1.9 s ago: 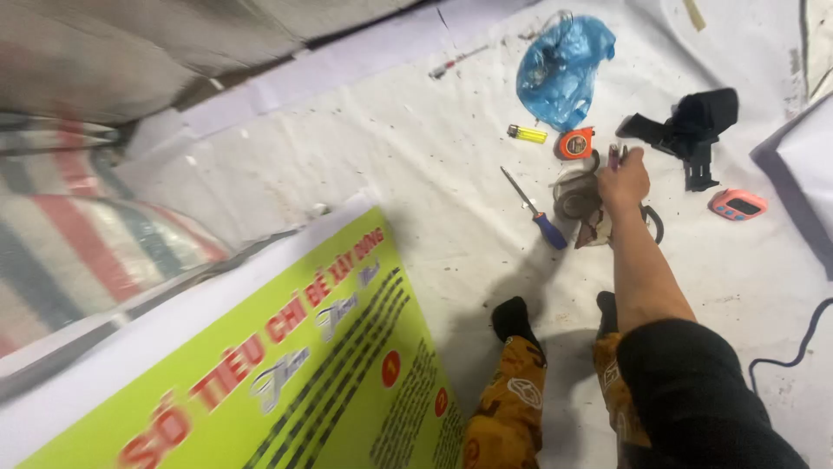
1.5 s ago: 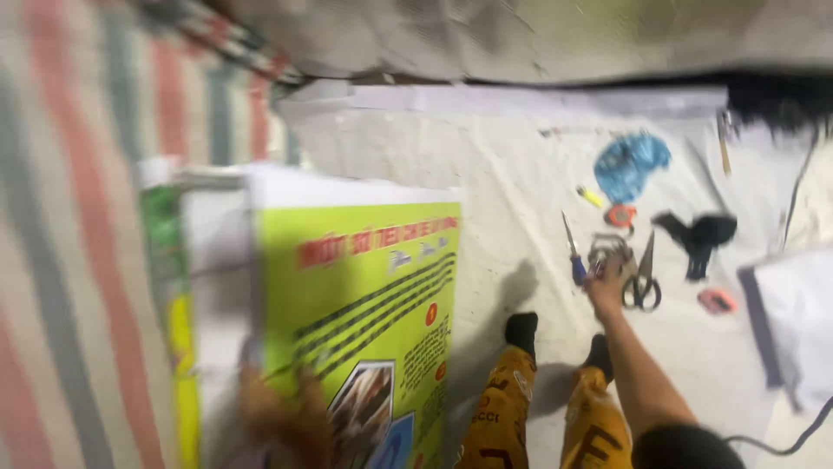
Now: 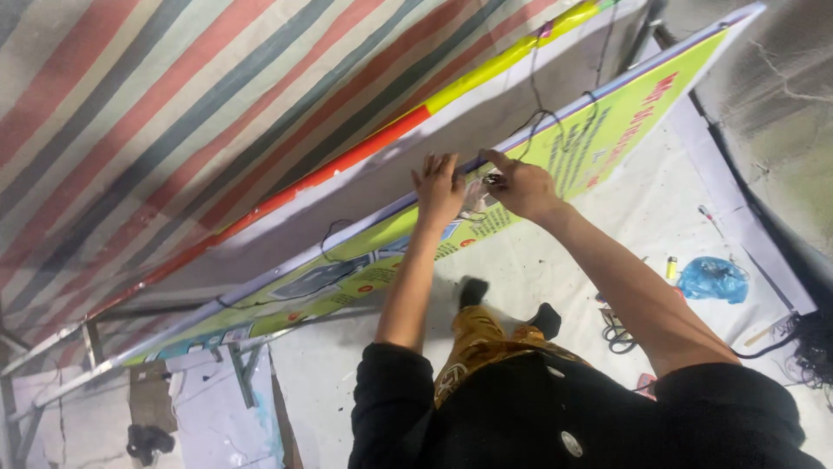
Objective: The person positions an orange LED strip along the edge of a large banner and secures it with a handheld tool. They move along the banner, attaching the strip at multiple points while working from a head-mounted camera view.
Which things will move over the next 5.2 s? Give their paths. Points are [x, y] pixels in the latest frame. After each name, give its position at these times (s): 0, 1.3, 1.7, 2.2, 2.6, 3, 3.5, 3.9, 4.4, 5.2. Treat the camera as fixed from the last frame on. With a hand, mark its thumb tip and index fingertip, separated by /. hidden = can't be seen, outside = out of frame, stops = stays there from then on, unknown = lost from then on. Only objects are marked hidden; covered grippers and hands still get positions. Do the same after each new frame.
purple lighter: [495, 180] [374, 235] [379, 236] [331, 204] [304, 203] [322, 198] [316, 204] [278, 264] [284, 261] [277, 240]
green printed banner panel: [436, 228] [374, 258] [376, 257] [352, 278] [352, 278] [352, 278] [338, 289] [340, 291] [323, 294] [318, 281]
left hand: [460, 180]/[457, 157] [304, 206]/[285, 197] [297, 210]/[280, 189] [265, 232]/[251, 202] [247, 240]/[247, 224] [229, 231]/[225, 227] [207, 297]/[219, 291] [233, 310]/[237, 320] [231, 311]/[233, 316] [268, 284]/[278, 286]
right hand: [491, 188]/[485, 157] [374, 237]/[364, 219] [375, 237]/[374, 224] [311, 209]/[316, 209] [289, 207]/[292, 210] [308, 204]/[310, 207] [303, 210]/[306, 213] [277, 274]/[284, 272] [284, 279]/[292, 276] [269, 258]/[279, 257]

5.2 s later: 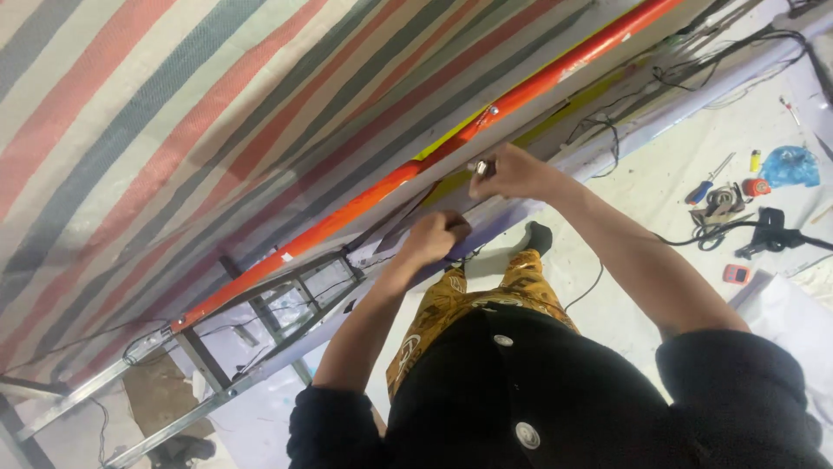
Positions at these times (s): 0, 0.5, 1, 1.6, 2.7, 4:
purple lighter: [484, 169] [522, 177] [500, 186] [464, 189] [501, 171] [480, 198]
white glue stick: hidden hidden [495, 161] [473, 168] [426, 181] [448, 184]
green printed banner panel: [495, 221] [485, 220] [538, 194] stops
left hand: [472, 233]/[470, 234] [460, 229]/[457, 227] [474, 207]/[466, 198] [469, 200]/[453, 171] [426, 180]/[432, 175] [437, 194]/[437, 201]
right hand: [472, 196]/[490, 192] [500, 179]/[503, 178] [518, 153]/[478, 184] [474, 173]/[463, 182] [488, 182]/[482, 163] [474, 174]/[467, 204]

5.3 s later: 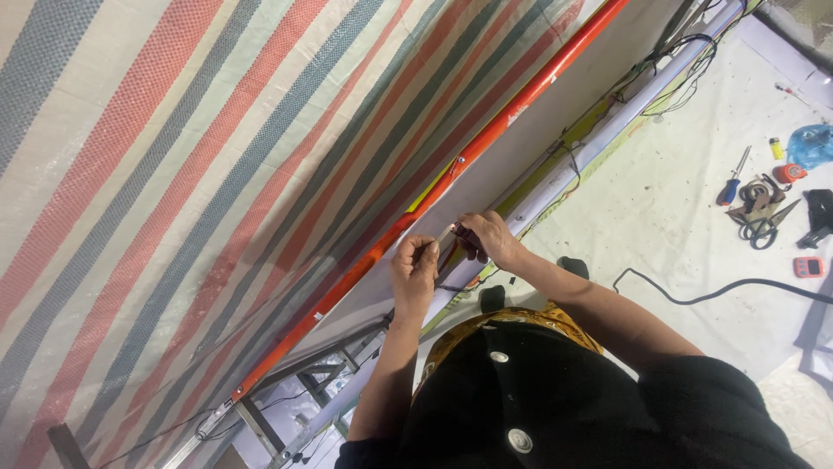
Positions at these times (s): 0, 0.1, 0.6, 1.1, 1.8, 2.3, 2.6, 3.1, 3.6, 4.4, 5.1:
purple lighter: [469, 240] [469, 240] [500, 217] [508, 245] [491, 243] [507, 280] [508, 287] [502, 285] stops
white glue stick: [441, 236] [441, 236] [442, 248] [460, 257] [471, 264] [479, 263] [479, 267] hidden hidden hidden hidden
green printed banner panel: [518, 224] [518, 224] [518, 224] [491, 263] [498, 263] [493, 258] [495, 262] stops
left hand: [436, 244]/[437, 248] [437, 244]/[437, 248] [438, 249]/[437, 251] [456, 258]/[457, 254] [476, 263]/[481, 263] [478, 265]/[482, 263] [479, 269]/[483, 266] [479, 277]/[483, 273] [478, 267]/[481, 270] [456, 263]/[459, 269] [484, 290]/[481, 275]
right hand: [461, 222]/[459, 242] [462, 221]/[460, 242] [484, 237]/[493, 229] [513, 260]/[522, 250] [498, 260]/[509, 249] [508, 274]/[500, 272] [511, 271]/[506, 273] [508, 275]/[507, 272] [506, 276]/[503, 275] [506, 275]/[503, 276] [509, 272]/[510, 270]

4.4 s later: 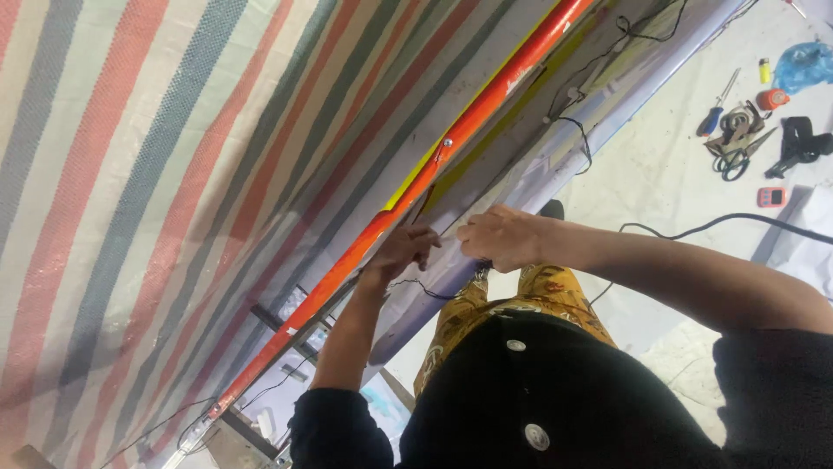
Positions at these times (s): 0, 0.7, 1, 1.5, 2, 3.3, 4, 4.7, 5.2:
purple lighter: [483, 264] [486, 261] [482, 257] [478, 249] [476, 238] [463, 248] [461, 256] [425, 318] [426, 310]
green printed banner panel: [475, 245] [474, 249] [471, 251] [468, 252] [463, 254] [437, 278] [431, 281] [414, 305] [413, 300]
left hand: [434, 239]/[437, 244] [469, 280]/[464, 259] [470, 281]/[466, 263] [468, 281]/[466, 270] [454, 284]/[434, 290] [396, 319]/[392, 326] [394, 304]/[393, 303] [386, 309]/[389, 305] [387, 315]/[391, 309]
right hand: [490, 253]/[487, 255] [493, 250]/[495, 249] [491, 246]/[493, 247] [487, 247]/[493, 242] [485, 259]/[483, 241] [474, 263]/[475, 245] [468, 261]/[464, 244] [432, 308]/[416, 304] [432, 304]/[414, 296]

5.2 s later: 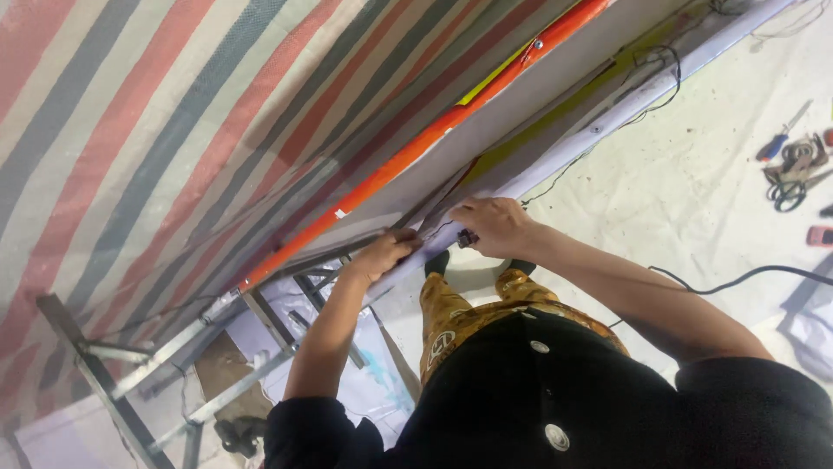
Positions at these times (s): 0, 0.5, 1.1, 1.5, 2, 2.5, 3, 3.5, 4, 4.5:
purple lighter: [466, 238] [450, 259] [436, 255] [448, 222] [428, 269] [423, 250] [447, 238] [451, 231] [452, 194] [400, 214]
white glue stick: hidden [432, 238] [427, 247] hidden hidden hidden [415, 262] [413, 272] [389, 238] [350, 208]
green printed banner panel: [453, 232] [445, 243] [435, 252] [449, 250] [447, 245] [432, 244] [435, 246] [445, 246] [441, 230] [441, 230]
left hand: [424, 243]/[427, 241] [430, 244]/[428, 252] [423, 253]/[419, 261] [423, 254]/[423, 259] [428, 255]/[428, 261] [405, 269]/[409, 263] [407, 273]/[409, 269] [407, 274]/[409, 273] [390, 239]/[398, 244] [359, 219]/[367, 207]
right hand: [473, 234]/[458, 222] [456, 259]/[434, 235] [439, 259]/[442, 251] [426, 233]/[421, 213] [433, 265]/[432, 260] [433, 262]/[430, 246] [459, 242]/[452, 237] [466, 250]/[451, 221] [425, 222]/[439, 204] [392, 195]/[392, 196]

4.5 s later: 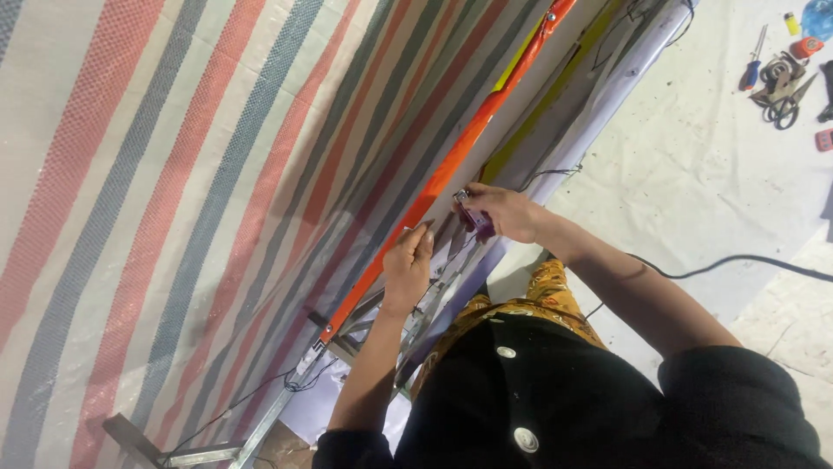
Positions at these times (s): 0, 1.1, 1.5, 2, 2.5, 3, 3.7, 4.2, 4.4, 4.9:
purple lighter: [474, 216] [462, 228] [461, 227] [458, 230] [458, 230] [492, 208] [512, 233] stops
white glue stick: [419, 228] [419, 223] [424, 222] [428, 224] [428, 225] [444, 240] [486, 251] [497, 255] stops
green printed banner panel: [514, 221] [514, 221] [514, 221] [514, 221] [514, 221] [501, 235] [517, 241] stops
left hand: [433, 235]/[434, 224] [417, 232]/[422, 230] [418, 232]/[424, 230] [423, 232]/[427, 231] [424, 232]/[428, 230] [440, 242]/[444, 243] [483, 252]/[487, 251] [493, 255]/[498, 255] stops
right hand: [462, 200]/[461, 202] [444, 203]/[449, 229] [446, 205]/[450, 227] [443, 207]/[444, 230] [446, 205]/[449, 228] [479, 229]/[482, 211] [505, 249]/[523, 241] [505, 248]/[510, 233] stops

